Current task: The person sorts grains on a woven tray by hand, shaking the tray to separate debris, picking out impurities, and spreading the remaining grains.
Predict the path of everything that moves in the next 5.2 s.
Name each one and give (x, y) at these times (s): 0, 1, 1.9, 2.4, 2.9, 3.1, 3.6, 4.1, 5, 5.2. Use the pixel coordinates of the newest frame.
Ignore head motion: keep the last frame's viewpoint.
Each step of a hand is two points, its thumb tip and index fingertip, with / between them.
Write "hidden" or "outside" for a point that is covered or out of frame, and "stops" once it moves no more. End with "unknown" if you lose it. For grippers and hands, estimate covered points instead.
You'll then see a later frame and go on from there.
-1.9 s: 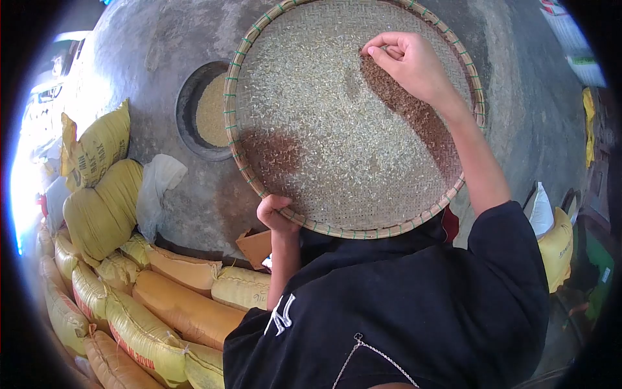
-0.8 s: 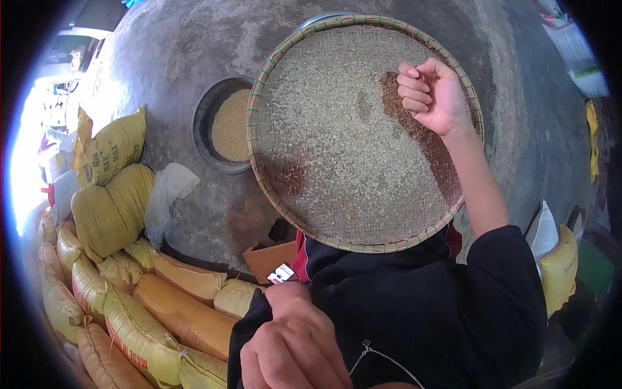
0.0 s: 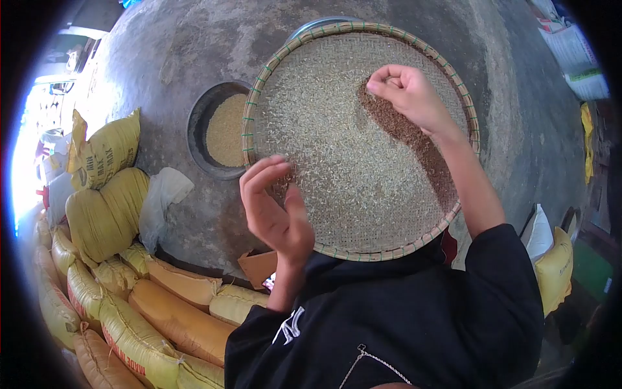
left hand: (297, 194)/(276, 173) (278, 172)/(239, 154) (276, 178)/(243, 159) (277, 178)/(241, 159) (276, 178)/(242, 158) (276, 178)/(244, 159) (276, 179)/(243, 158) (280, 178)/(244, 157) (364, 207)/(337, 154) (357, 206)/(329, 156)
right hand: (374, 87)/(376, 89) (350, 98)/(356, 101) (346, 91)/(351, 90) (347, 90)/(352, 89) (351, 87)/(351, 86) (351, 91)/(353, 91) (403, 63)/(410, 73) (366, 97)/(369, 97) (383, 87)/(378, 89) (380, 89)/(379, 90)

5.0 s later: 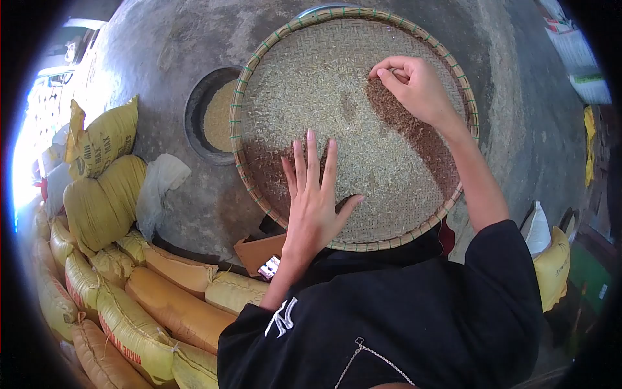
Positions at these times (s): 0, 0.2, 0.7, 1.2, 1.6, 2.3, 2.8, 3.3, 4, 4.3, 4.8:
left hand: (358, 196)/(330, 141) (350, 194)/(322, 142) (343, 226)/(330, 184) (290, 210)/(264, 194) (293, 217)/(270, 192) stops
right hand: (380, 73)/(375, 75) (377, 74)/(376, 76) (405, 58)/(411, 70) (376, 86)/(373, 86) (368, 90)/(370, 90) (392, 53)/(400, 67) (370, 77)/(366, 80) (363, 82)/(368, 83) (378, 98)/(375, 96) (377, 102)/(375, 99) (373, 96)/(376, 99)

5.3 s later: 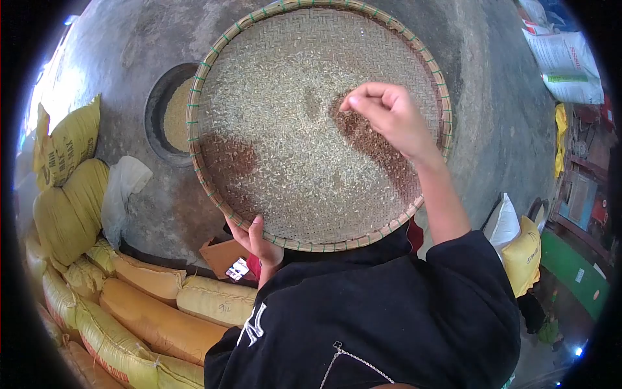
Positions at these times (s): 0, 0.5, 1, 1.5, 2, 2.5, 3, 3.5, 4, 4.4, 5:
right hand: (355, 99)/(349, 110) (342, 109)/(340, 108) (362, 101)/(361, 103) (398, 96)/(383, 90) (384, 158)/(358, 148) (365, 155)/(338, 145) (355, 130)/(348, 122) (339, 129)/(342, 124) (362, 126)/(359, 130) (356, 120)/(340, 129) (344, 162)/(328, 174)

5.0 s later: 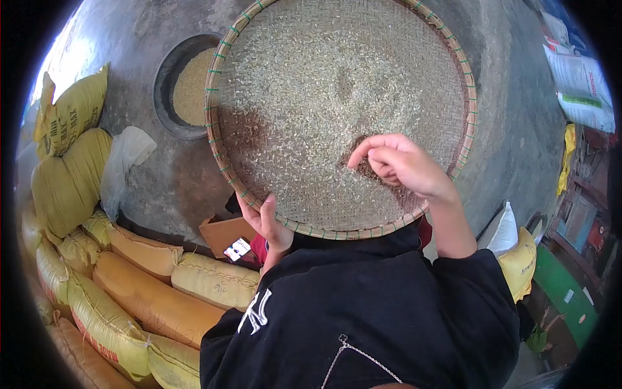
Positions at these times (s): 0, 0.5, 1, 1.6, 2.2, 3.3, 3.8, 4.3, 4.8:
right hand: (372, 150)/(353, 161) (361, 116)/(345, 129) (361, 33)/(350, 41) (359, 38)/(348, 41) (347, 43)/(351, 43) (328, 15)/(323, 31) (319, 28)/(325, 29) (313, 29)/(319, 26) (321, 22)/(324, 23)

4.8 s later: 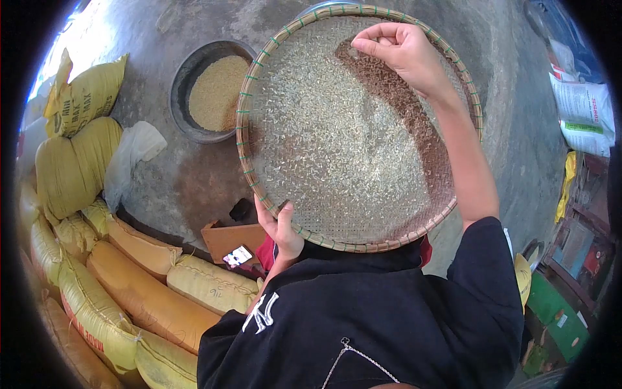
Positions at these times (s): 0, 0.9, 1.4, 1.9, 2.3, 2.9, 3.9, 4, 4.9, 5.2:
right hand: (355, 48)/(356, 49) (350, 48)/(349, 47) (318, 55)/(312, 63) (286, 79)/(288, 71) (373, 26)/(392, 47) (380, 67)/(364, 74) (419, 101)/(422, 116) (434, 115)/(436, 132) (402, 206)/(384, 186) (392, 216)/(369, 200)

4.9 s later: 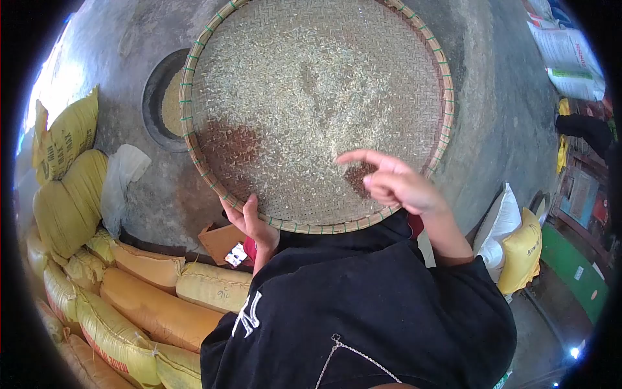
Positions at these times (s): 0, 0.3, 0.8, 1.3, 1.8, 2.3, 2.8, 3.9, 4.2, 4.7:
round woven bamboo tray: (317, 103) (317, 103) (313, 103) (315, 103) (305, 109) (306, 106) (309, 104) (304, 106) (303, 104) (299, 104)
right hand: (369, 177)/(344, 158) (359, 190)/(332, 177) (363, 148)/(335, 130) (386, 148)/(358, 136) (345, 166)/(314, 160) (327, 98)/(296, 98) (327, 146)/(291, 140) (299, 172)/(275, 167) (289, 132)/(262, 125) (273, 154)/(249, 149)

